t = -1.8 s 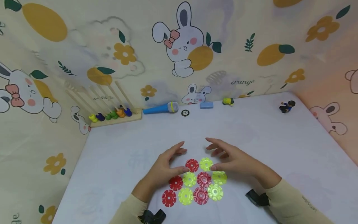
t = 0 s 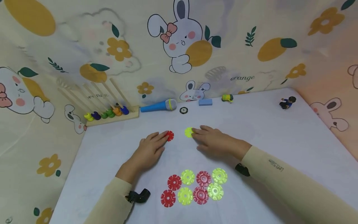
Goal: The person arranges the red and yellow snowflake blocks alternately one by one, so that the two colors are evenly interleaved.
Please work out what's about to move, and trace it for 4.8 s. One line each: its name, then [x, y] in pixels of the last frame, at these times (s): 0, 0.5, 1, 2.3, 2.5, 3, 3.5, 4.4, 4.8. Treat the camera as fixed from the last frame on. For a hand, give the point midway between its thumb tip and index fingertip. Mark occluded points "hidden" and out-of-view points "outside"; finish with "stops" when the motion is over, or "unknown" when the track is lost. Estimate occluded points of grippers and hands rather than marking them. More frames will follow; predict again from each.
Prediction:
yellow snowflake block: [190, 133] [182, 131] stops
red snowflake block: [203, 179] [203, 179] [203, 179] [203, 179] [203, 178] [204, 178] [200, 140] [192, 129] [190, 129]
right hand: [197, 141] [189, 141] [186, 140] [204, 176] [206, 178] [205, 177] [203, 137] [195, 140] [192, 138]

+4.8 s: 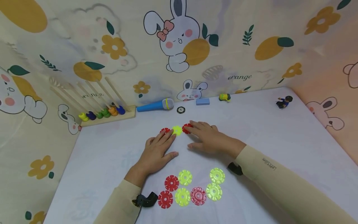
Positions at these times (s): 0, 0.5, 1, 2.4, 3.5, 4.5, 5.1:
yellow snowflake block: [217, 175] [217, 175] [217, 175] [202, 126] [199, 127] stops
red snowflake block: [198, 196] [198, 196] [198, 196] [198, 196] [198, 196] [210, 161] [223, 130]
right hand: [190, 138] [212, 150] [220, 176] [205, 139] [203, 167] [213, 156] [227, 136]

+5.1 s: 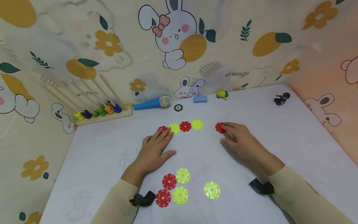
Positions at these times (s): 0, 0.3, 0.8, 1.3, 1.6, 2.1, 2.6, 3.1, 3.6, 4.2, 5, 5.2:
red snowflake block: [221, 128] [215, 124] [209, 123] stops
yellow snowflake block: [212, 190] [212, 190] [212, 190] [212, 190] [212, 190] [212, 190] [215, 165] [224, 126] [223, 122] stops
right hand: [224, 134] [217, 136] [209, 134] [208, 131] [218, 143] [215, 189] [217, 161] [231, 125] [222, 132] [220, 131] [183, 167] [172, 180]

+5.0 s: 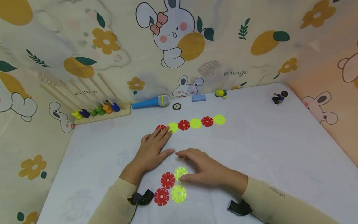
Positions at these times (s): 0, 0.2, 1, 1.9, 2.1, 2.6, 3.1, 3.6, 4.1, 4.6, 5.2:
red snowflake block: [168, 180] [168, 180] [181, 177] [210, 138] [227, 127] [233, 118] stops
yellow snowflake block: [181, 173] [181, 173] [181, 173] [181, 173] [181, 173] [181, 173] [181, 173] [181, 173] [181, 173] [181, 173] [200, 153]
right hand: [181, 166] [171, 178] [178, 180] [212, 135] [229, 123] [234, 124] [232, 124] [230, 125] [217, 128] [185, 167] [203, 150]

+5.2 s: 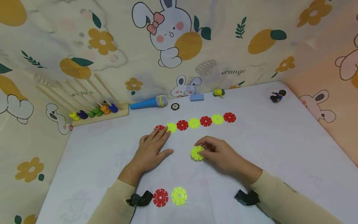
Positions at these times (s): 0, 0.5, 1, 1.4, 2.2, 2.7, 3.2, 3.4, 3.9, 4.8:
yellow snowflake block: [197, 153] [246, 119] [244, 115] stops
red snowflake block: [161, 197] [161, 197] [161, 197] [161, 197] [161, 197] [161, 197] [161, 198] [163, 200] [188, 171] [257, 115]
right hand: [201, 150] [250, 116] [243, 122] [241, 121] [243, 117] [202, 148] [163, 199] [163, 201] [187, 168] [263, 113]

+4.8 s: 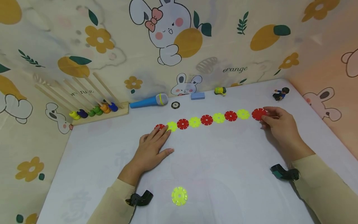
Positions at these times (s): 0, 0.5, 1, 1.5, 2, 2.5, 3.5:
yellow snowflake block: [179, 196] [179, 196] [179, 196] [179, 196] [179, 196] [185, 185] [271, 113]
right hand: [265, 112] [255, 119] [254, 118] [234, 125] [184, 188] [190, 179] [274, 115]

